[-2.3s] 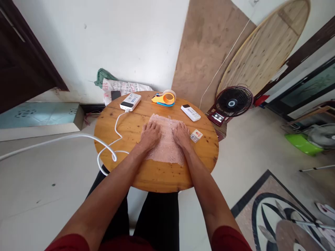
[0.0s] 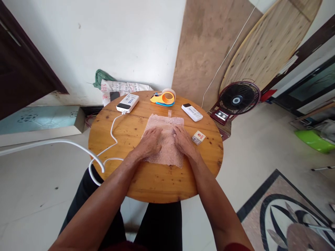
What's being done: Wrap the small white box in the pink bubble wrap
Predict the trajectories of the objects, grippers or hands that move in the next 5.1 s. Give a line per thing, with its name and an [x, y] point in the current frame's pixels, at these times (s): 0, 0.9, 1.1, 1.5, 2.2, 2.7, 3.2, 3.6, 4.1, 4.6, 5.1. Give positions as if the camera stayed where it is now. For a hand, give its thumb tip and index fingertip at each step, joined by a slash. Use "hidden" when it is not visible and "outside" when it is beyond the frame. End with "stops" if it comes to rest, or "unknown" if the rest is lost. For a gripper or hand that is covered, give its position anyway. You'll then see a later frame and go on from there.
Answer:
pink bubble wrap sheet: [165, 141] [165, 141] [165, 141] [165, 141] [165, 141] [165, 141] [165, 141] [165, 141] [165, 141] [164, 140] [167, 133]
small white box with red logo: [198, 137] [198, 137] [198, 137] [202, 135] [175, 134] [171, 140] [167, 141] stops
left hand: [157, 145]/[163, 130] [167, 145]/[169, 133] [171, 155]/[174, 142] [171, 159]/[175, 144] [165, 147]/[173, 139] [155, 137]/[162, 137] [157, 135]/[162, 137] [158, 135]/[161, 137] [160, 153]/[164, 148] [157, 157]/[160, 158] [163, 137]/[162, 138]
right hand: [175, 134]/[172, 129] [179, 134]/[174, 126] [183, 132]/[179, 126] [201, 136]/[205, 127] [176, 133]/[174, 128] [171, 145]/[170, 134] [170, 147]/[168, 136] [169, 147]/[168, 137] [168, 146]/[167, 136] [167, 147]/[166, 136] [173, 143]/[174, 138]

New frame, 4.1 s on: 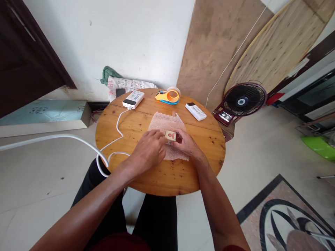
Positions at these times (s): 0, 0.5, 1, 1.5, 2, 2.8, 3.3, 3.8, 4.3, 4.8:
pink bubble wrap sheet: [168, 137] [167, 136] [170, 130] [168, 130] [168, 131] [170, 132] [170, 132] [167, 131] stops
left hand: [163, 148]/[168, 144] [161, 152]/[163, 154] [166, 134]/[165, 134] [167, 134]/[165, 136] [167, 134]/[165, 136] [169, 134]/[170, 131] [170, 135]/[170, 130] [160, 132]/[163, 128] [158, 129]/[150, 133] [157, 133]/[153, 122]
right hand: [171, 143]/[171, 133] [170, 143]/[170, 133] [176, 139]/[177, 135] [176, 135]/[177, 137] [175, 135]/[177, 137] [175, 135]/[177, 138] [176, 135]/[174, 133] [171, 138]/[169, 138] stops

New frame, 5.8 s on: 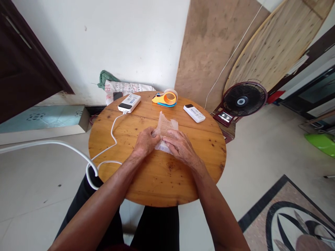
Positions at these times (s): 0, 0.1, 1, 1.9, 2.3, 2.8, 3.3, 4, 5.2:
pink bubble wrap sheet: [166, 133] [166, 133] [169, 135] [171, 134] [174, 137] [176, 138] [171, 134] [170, 134] [165, 133]
left hand: [158, 137]/[155, 138] [160, 137]/[157, 138] [164, 143]/[165, 143] [164, 145]/[168, 146] [164, 147]/[168, 148] [165, 146]/[169, 147] [171, 149]/[172, 150] [170, 151]/[174, 151] [167, 150]/[172, 152]
right hand: [169, 144]/[163, 140] [169, 144]/[162, 139] [169, 144]/[169, 134] [168, 144]/[170, 132] [176, 142]/[175, 137] [181, 148]/[184, 154] [181, 144]/[183, 145] [178, 139]/[182, 130] [176, 141]/[174, 135]

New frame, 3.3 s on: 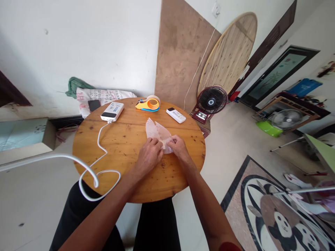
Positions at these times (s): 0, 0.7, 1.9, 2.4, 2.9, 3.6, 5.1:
left hand: [162, 148]/[163, 149] [162, 150]/[165, 150] [159, 150]/[163, 150] [156, 143]/[157, 142] [159, 142]/[158, 145] [157, 145]/[158, 146] [158, 145]/[163, 141]
right hand: [170, 143]/[171, 143] [166, 139]/[169, 131] [165, 140]/[162, 136] [164, 159]/[158, 143] [167, 158]/[159, 138] [160, 133]/[157, 133] [159, 127]/[159, 129]

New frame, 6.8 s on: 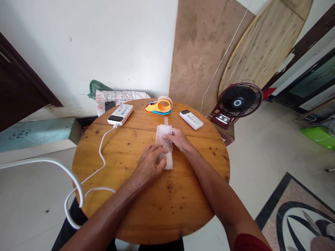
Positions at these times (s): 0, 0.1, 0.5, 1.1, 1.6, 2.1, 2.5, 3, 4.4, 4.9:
pink bubble wrap sheet: [165, 146] [165, 146] [165, 146] [164, 145] [164, 148] [165, 153] [164, 156] [161, 160] [168, 158] [160, 158]
left hand: [161, 158]/[168, 152] [161, 158]/[168, 152] [161, 158]/[168, 152] [160, 154]/[158, 145] [163, 154]/[162, 146] [166, 153]/[163, 150] [165, 154]/[162, 153] [161, 158]/[163, 153] [167, 168]/[169, 152] [159, 151]/[162, 155]
right hand: [163, 137]/[164, 134] [163, 136]/[164, 135] [164, 136]/[166, 136] [164, 137]/[165, 137] [165, 146]/[167, 144] [167, 153]/[165, 151] [165, 154]/[164, 154] [167, 161]/[160, 159] [173, 159]/[170, 154] [160, 167]/[159, 152]

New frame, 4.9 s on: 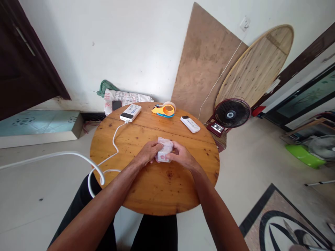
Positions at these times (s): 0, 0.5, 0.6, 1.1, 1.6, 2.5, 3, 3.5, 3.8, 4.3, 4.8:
left hand: [164, 145]/[165, 149] [170, 150]/[173, 146] [171, 150]/[174, 144] [169, 150]/[171, 150] [171, 152]/[172, 149] [171, 150]/[172, 148] [169, 149]/[169, 153] [167, 147]/[168, 152] [167, 147]/[169, 149] [168, 148]/[166, 147] [166, 149]/[168, 146]
right hand: [166, 155]/[164, 145] [171, 150]/[168, 144] [170, 150]/[167, 145] [169, 151]/[167, 153] [174, 147]/[168, 147] [175, 148]/[171, 147] [172, 150]/[168, 148] [167, 155]/[165, 151] stops

